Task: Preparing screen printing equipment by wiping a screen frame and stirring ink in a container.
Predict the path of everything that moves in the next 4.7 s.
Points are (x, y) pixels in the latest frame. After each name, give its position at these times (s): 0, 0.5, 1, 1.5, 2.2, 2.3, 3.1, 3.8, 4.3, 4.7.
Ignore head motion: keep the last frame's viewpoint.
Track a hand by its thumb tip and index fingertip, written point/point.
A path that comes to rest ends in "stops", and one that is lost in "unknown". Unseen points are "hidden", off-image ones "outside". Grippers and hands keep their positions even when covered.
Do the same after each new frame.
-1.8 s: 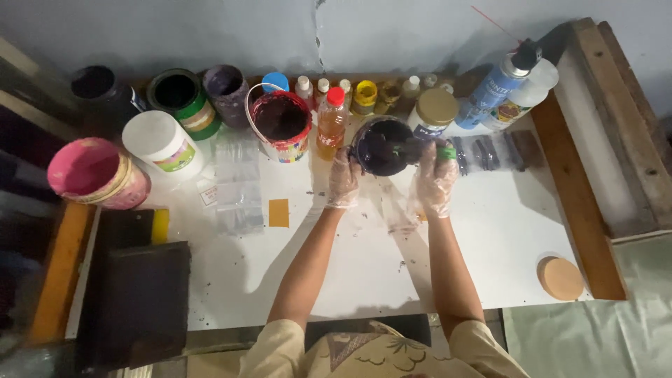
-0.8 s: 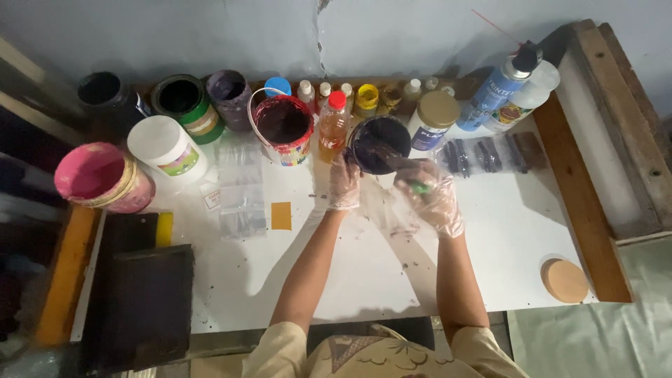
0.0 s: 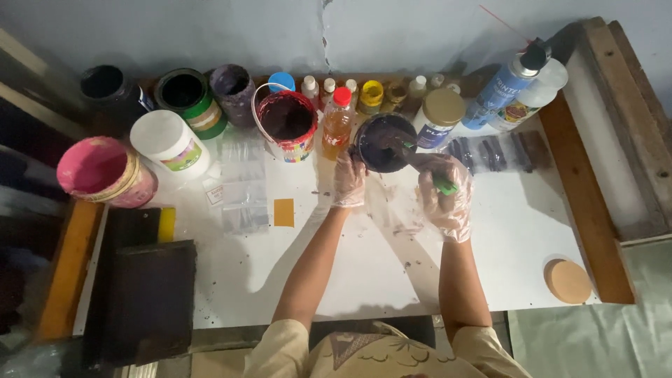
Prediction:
green-handled spatula: (422, 164) (420, 163) (413, 163) (416, 149) (416, 156) (419, 157) (403, 168) (415, 172) stops
right hand: (424, 175)/(417, 164) (417, 158)/(414, 157) (408, 159)/(404, 157) (407, 150)/(411, 146) (411, 157)/(407, 155) (416, 156)/(413, 155) (403, 169)/(403, 167) (425, 173)/(418, 177) (415, 175)/(412, 175) (411, 182)/(407, 177)

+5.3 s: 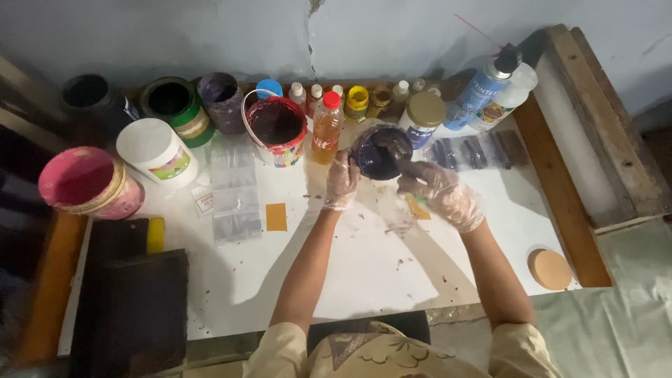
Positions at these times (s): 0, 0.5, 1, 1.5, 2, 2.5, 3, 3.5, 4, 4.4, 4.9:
green-handled spatula: (405, 170) (409, 168) (406, 164) (408, 166) (393, 165) (384, 174) (384, 167) (395, 162) (390, 169) (391, 177) (417, 168)
right hand: (397, 187)/(394, 175) (405, 174)/(407, 172) (403, 169)/(402, 166) (413, 162)/(405, 165) (389, 170)/(390, 164) (376, 187)/(371, 181) (383, 174)/(378, 154) (386, 173)/(384, 165) (396, 180)/(394, 160) (380, 190)/(385, 175) (420, 177)/(424, 174)

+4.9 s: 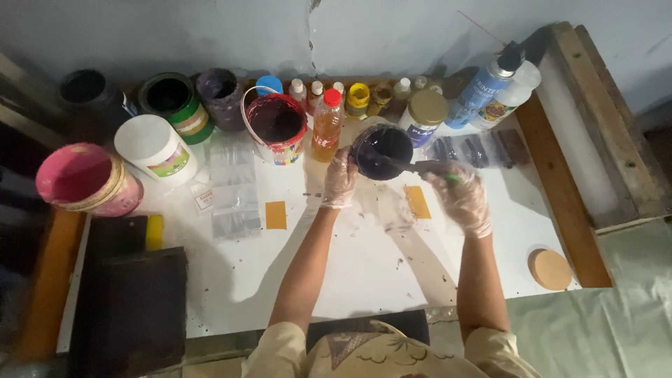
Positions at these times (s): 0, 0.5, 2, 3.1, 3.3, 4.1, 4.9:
tub of dark purple ink: (382, 152) (384, 153) (376, 138) (371, 134) stops
green-handled spatula: (419, 168) (403, 163) (418, 138) (416, 109) stops
small screen printing frame: (134, 310) (134, 310) (134, 310) (134, 310) (134, 310) (145, 314) (272, 263)
left hand: (352, 158)/(353, 145) (353, 158)/(354, 145) (352, 152)/(348, 145) (283, 228)/(278, 229) (187, 293)/(174, 299) (81, 350)/(76, 359) (246, 290)/(233, 306)
right hand: (423, 176)/(426, 174) (400, 166)/(397, 162) (426, 155)/(430, 134) (338, 199)/(343, 193) (260, 261)/(262, 250) (165, 331)/(190, 325) (298, 278)/(313, 267)

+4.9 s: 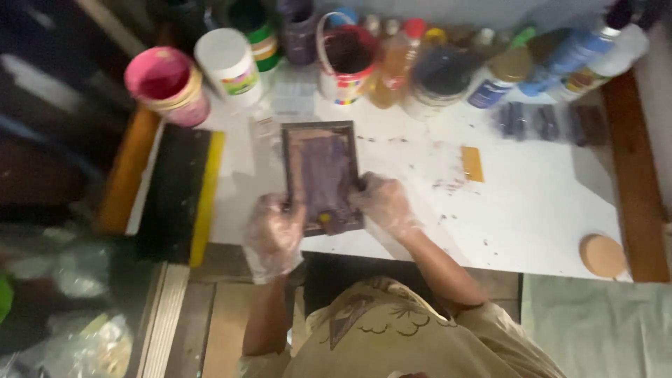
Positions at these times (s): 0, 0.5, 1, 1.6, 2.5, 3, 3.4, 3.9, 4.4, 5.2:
small screen printing frame: (323, 178) (440, 170) (442, 157) (443, 154) (445, 153) (452, 151) (441, 151) stops
small ink-stained yellow sponge: (328, 220) (328, 220) (328, 220) (328, 220) (328, 220) (328, 220) (455, 176) (453, 164) (468, 169) (446, 146)
left hand: (301, 192)/(287, 204) (418, 176)/(402, 186) (414, 171)/(404, 173) (418, 168)/(409, 171) (419, 167)/(407, 171) (429, 165)/(410, 155) (423, 201)/(422, 190) (424, 192)/(429, 193) stops
right hand: (346, 196)/(360, 192) (463, 187)/(468, 187) (465, 164)/(469, 168) (467, 164)/(469, 168) (469, 160)/(470, 166) (482, 168)/(488, 166) (456, 191)/(455, 185) (449, 165)/(448, 165) (462, 170)/(461, 171) (444, 152)/(449, 149)

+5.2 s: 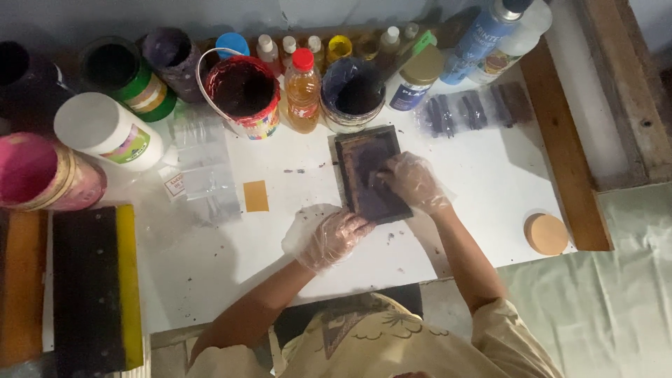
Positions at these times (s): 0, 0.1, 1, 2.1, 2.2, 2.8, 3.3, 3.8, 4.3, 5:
small ink-stained yellow sponge: (378, 176) (378, 172) (379, 179) (378, 190) (377, 182) (373, 170) (391, 204) (380, 163) (393, 200) (376, 179)
right hand: (380, 177)/(384, 170) (378, 174)/(384, 167) (373, 180)/(384, 180) (372, 190)/(374, 185) (375, 184)/(378, 178) (375, 175)/(373, 172) (391, 207)/(389, 205) (385, 162)/(385, 163) (391, 199)/(385, 196) (382, 181)/(375, 184)

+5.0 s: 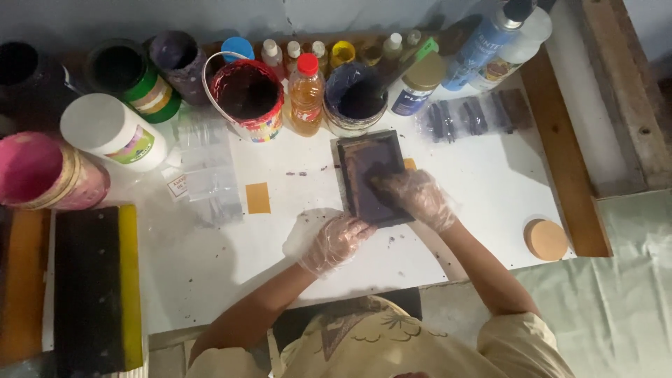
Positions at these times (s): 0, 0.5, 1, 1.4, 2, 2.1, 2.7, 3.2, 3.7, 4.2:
small ink-stained yellow sponge: (378, 183) (395, 204) (377, 162) (380, 194) (382, 168) (381, 164) (387, 210) (388, 219) stops
left hand: (362, 239)/(368, 235) (362, 235)/(370, 232) (363, 232)/(372, 230) (364, 235)/(372, 231) (365, 233)/(371, 231) (365, 232)/(372, 232) (364, 233)/(373, 230) (365, 233)/(376, 231) (371, 239)/(377, 233) (343, 214)/(333, 204)
right hand: (384, 185)/(378, 187) (399, 207)/(402, 208) (385, 160)/(384, 163) (388, 202)/(382, 201) (386, 164)/(387, 169) (390, 161)/(389, 168) (396, 215)/(390, 214) (392, 229)/(390, 222) (406, 221)/(408, 213) (401, 197)/(411, 189)

